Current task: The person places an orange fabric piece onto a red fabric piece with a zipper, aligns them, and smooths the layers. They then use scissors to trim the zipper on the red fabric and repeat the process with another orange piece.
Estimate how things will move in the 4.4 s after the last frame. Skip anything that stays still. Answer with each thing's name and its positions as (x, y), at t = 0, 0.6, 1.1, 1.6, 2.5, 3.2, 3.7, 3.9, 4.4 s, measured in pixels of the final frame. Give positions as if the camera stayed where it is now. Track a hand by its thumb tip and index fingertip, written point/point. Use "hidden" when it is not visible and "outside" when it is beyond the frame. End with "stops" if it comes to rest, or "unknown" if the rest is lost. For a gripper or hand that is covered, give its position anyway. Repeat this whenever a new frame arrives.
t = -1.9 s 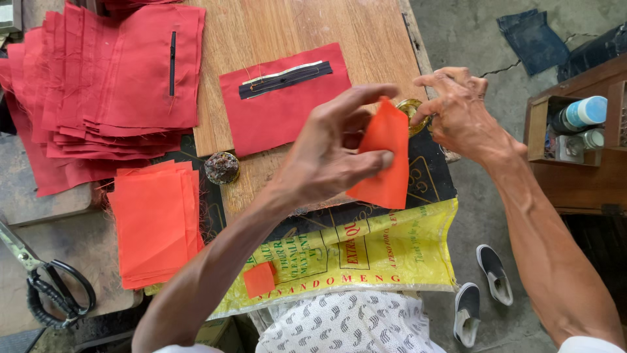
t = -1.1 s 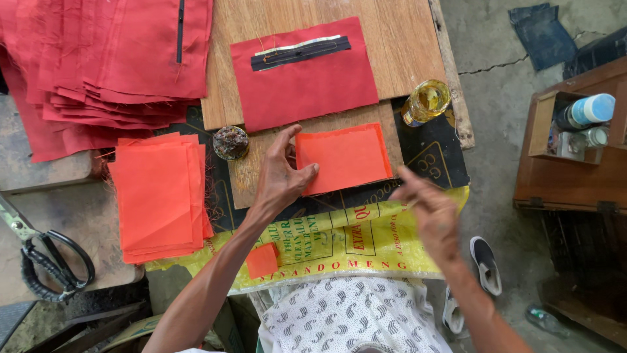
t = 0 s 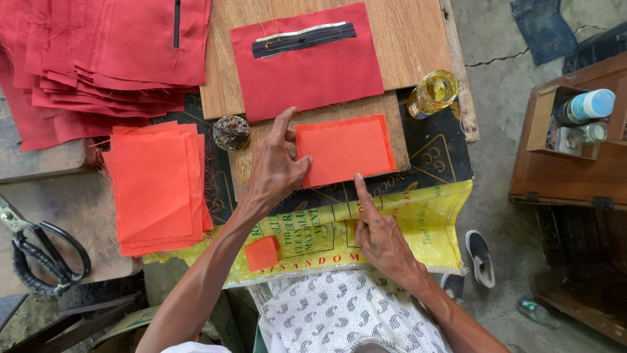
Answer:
orange fabric rectangle: (345, 151) (344, 152) (344, 151) (357, 152) (371, 137) (324, 14) (316, 83) (315, 88) (309, 91)
left hand: (307, 159)/(292, 106) (305, 159)/(290, 107) (310, 158)/(290, 105) (334, 163)/(315, 94) (318, 121)/(313, 89) (175, 46)/(258, 25) (279, 87)/(251, 60) (278, 92)/(251, 68) (276, 96)/(249, 74)
right hand: (365, 226)/(365, 173) (347, 232)/(321, 184) (350, 211)/(323, 191) (431, 173)/(467, 114) (419, 133)/(493, 63) outside (341, 60)/(360, 23) (342, 68)/(358, 25) (342, 72)/(356, 25)

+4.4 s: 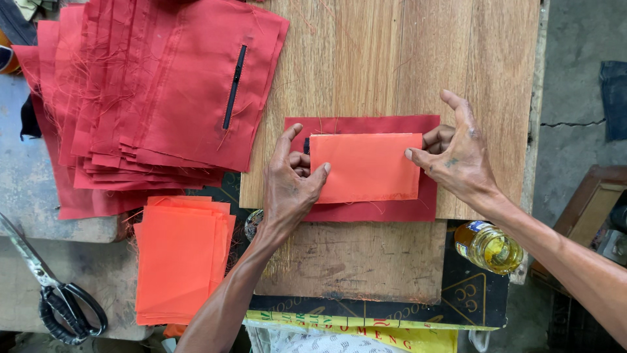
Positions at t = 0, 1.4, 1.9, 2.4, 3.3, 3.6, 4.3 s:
left hand: (326, 166)/(297, 124) (318, 165)/(285, 122) (312, 172)/(303, 127) (318, 185)/(303, 130) (316, 200)/(307, 134) (315, 198)/(307, 132) (313, 199)/(302, 131)
right hand: (411, 153)/(447, 93) (419, 158)/(436, 100) (418, 161)/(434, 104) (425, 160)/(446, 102) (416, 199)/(429, 121) (420, 183)/(442, 109) (405, 202)/(416, 124)

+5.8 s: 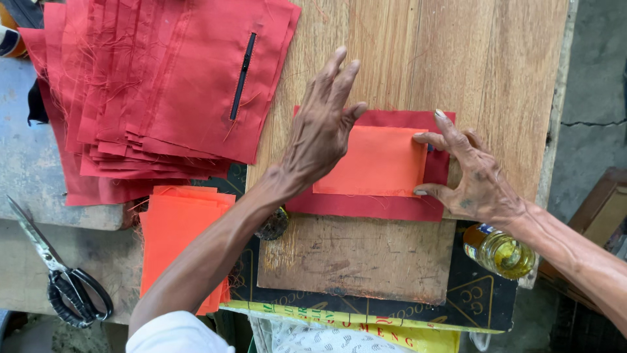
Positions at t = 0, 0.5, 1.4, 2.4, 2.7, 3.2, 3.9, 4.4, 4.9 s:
left hand: (363, 108)/(353, 57) (322, 187)/(323, 130) (318, 189)/(320, 127) (308, 127)/(298, 81) (391, 86)/(398, 41) (413, 76)/(421, 31) (425, 85)/(458, 47) (447, 73)/(485, 30) (344, 153)/(345, 109)
right hand: (419, 195)/(439, 112) (422, 201)/(438, 114) (426, 207)/(434, 115) (421, 197)/(438, 116) (421, 196)/(440, 114) (419, 195)/(441, 113) (420, 196)/(451, 110) (419, 195)/(460, 109) (423, 196)/(460, 111)

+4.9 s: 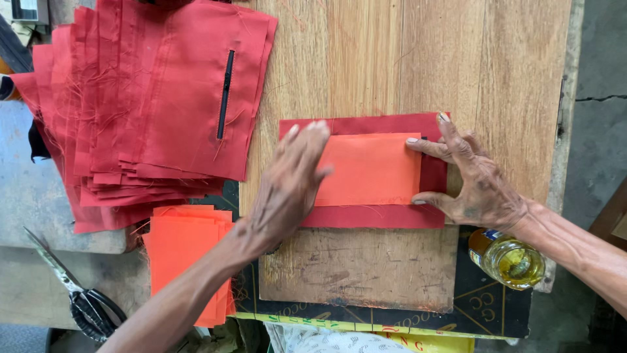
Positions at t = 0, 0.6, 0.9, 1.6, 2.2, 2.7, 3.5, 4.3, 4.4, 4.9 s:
orange fabric rectangle: (365, 170) (362, 170) (362, 171) (363, 164) (359, 165) (357, 163) (352, 162) (360, 160) (358, 158) (361, 163)
left hand: (329, 166)/(324, 122) (331, 201)/(325, 137) (329, 200)/(326, 139) (330, 200)/(324, 135) (331, 197)/(323, 134) (331, 198)/(323, 134) (330, 198)/(321, 133) (331, 196)/(323, 130) (326, 190)/(315, 121) (363, 154)/(338, 96)
right hand: (417, 203)/(445, 115) (417, 207)/(437, 120) (491, 117)/(517, 54) (444, 93)/(492, 52) (399, 138)/(433, 99) (377, 142)/(411, 103) (358, 140)/(382, 96) (385, 136)/(409, 96) (389, 133)/(414, 92) (391, 130)/(418, 88)

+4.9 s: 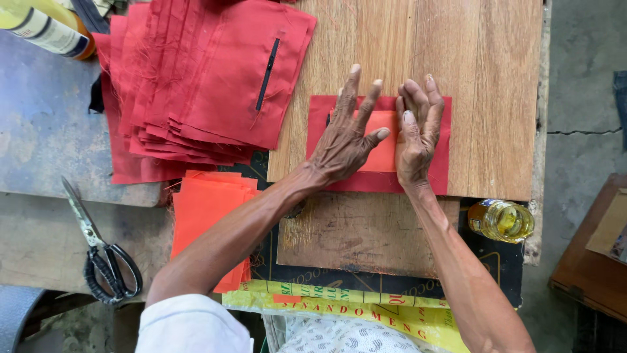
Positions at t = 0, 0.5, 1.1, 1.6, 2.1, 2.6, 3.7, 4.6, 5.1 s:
orange fabric rectangle: (380, 145) (380, 142) (377, 137) (378, 136) (379, 138) (374, 126) outside stops
red fabric panel with zipper: (378, 146) (378, 146) (378, 146) (378, 146) (379, 140) (373, 128) outside stops
left hand: (387, 128)/(372, 75) (386, 105)/(372, 58) (365, 51)/(343, 7) (340, 82)/(336, 74) (340, 92)/(330, 83) (335, 98)/(344, 56) outside (209, 197)/(217, 181) (233, 196)/(235, 172)
right hand: (408, 112)/(431, 79) (410, 112)/(431, 79) (409, 108)/(429, 74) (411, 106)/(433, 72) (413, 109)/(444, 71) (441, 126)/(468, 99) (415, 131)/(430, 105) (345, 110)/(355, 78) (209, 106)/(180, 59)

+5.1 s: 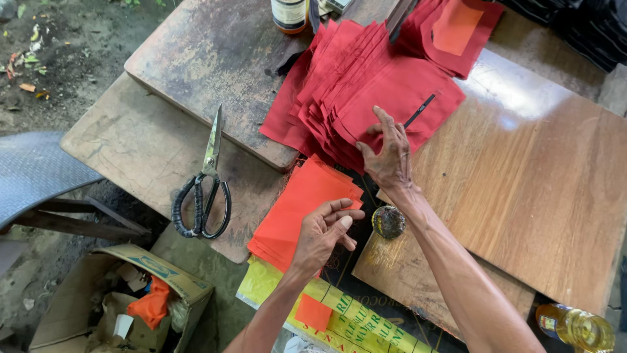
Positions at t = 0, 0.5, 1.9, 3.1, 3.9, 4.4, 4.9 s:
red fabric panel with zipper: (402, 101) (402, 101) (425, 81) (528, 176) (532, 206) (497, 255) (494, 251)
left hand: (347, 217)/(349, 201) (349, 216)/(352, 200) (355, 166)/(360, 157) (548, 153)/(560, 142) (497, 187)/(495, 177) (435, 187)/(453, 171) (445, 243)/(473, 218)
right hand: (360, 145)/(376, 107) (358, 149)/(368, 110) (461, 92)/(480, 72) (602, 252)/(584, 188) (611, 239)/(603, 198) (556, 265)/(579, 234) (553, 263)/(575, 233)

